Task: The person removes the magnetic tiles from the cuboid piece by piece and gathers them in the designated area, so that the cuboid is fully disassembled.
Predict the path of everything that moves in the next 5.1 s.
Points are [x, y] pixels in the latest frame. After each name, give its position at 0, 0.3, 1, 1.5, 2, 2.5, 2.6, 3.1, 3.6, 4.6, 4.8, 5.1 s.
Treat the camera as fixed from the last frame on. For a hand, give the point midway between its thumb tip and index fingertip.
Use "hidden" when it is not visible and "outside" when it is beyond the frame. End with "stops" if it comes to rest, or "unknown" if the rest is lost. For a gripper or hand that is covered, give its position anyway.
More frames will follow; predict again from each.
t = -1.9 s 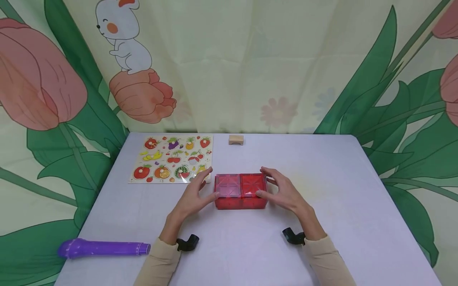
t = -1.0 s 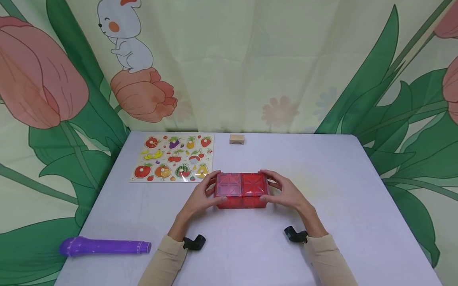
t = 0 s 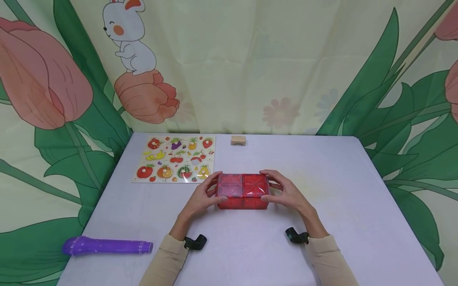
red square magnetic tile: [255, 185] [255, 186] [256, 185] [255, 184] [256, 184] [255, 183] [255, 183] [261, 174] [269, 159] [278, 146] stops
right hand: [263, 185] [263, 185] [263, 184] [265, 184] [265, 183] [266, 180] [266, 180] [273, 172] [280, 163] [289, 148] stops

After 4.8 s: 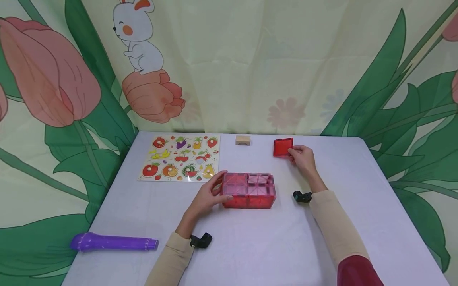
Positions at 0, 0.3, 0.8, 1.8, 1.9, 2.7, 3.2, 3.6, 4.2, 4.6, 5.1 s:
right hand: [294, 148] [294, 148] [297, 148] [297, 147] [297, 147] [294, 144] [289, 151] [284, 156] [277, 174] [275, 182] [277, 182]

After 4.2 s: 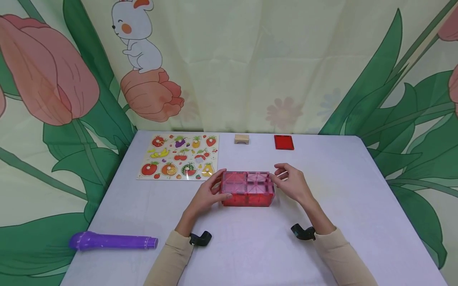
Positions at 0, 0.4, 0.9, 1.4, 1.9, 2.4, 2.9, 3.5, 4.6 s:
pink square magnetic tile: [271, 187] [271, 185] [271, 185] [273, 188] [277, 191] [279, 191] [279, 190] [282, 185] [307, 162]
right hand: [276, 172] [273, 180] [276, 180] [281, 182] [288, 188] [288, 194] [290, 195] [294, 189] [318, 165]

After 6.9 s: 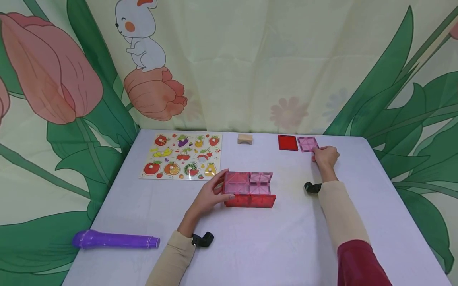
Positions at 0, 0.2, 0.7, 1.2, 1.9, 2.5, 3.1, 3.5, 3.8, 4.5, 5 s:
right hand: [321, 149] [321, 149] [322, 149] [325, 146] [320, 142] [305, 153] [286, 178] [274, 196] [272, 205] [271, 209] [276, 211]

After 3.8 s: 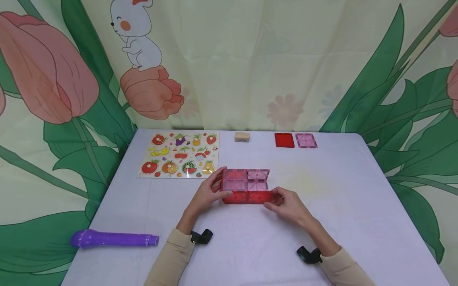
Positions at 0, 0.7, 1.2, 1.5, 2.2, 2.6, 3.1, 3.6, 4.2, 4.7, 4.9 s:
red square magnetic tile: [260, 197] [261, 199] [264, 202] [267, 200] [278, 193] [288, 186] [309, 177] [321, 172] [329, 162] [334, 155] [335, 154]
right hand: [269, 201] [269, 205] [273, 207] [275, 206] [289, 200] [300, 191] [320, 180] [333, 174] [343, 163] [349, 157] [350, 155]

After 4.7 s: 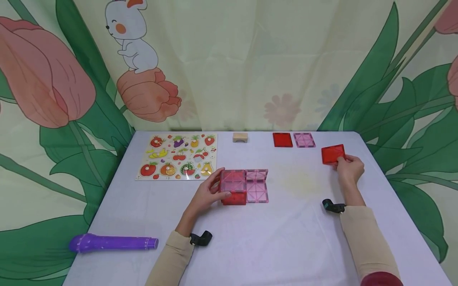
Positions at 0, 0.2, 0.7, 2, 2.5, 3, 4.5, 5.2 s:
red square magnetic tile: [333, 154] [334, 153] [333, 148] [326, 140] stops
right hand: [348, 155] [350, 154] [343, 150] [335, 142] [340, 139] [340, 137] [274, 164] [265, 178]

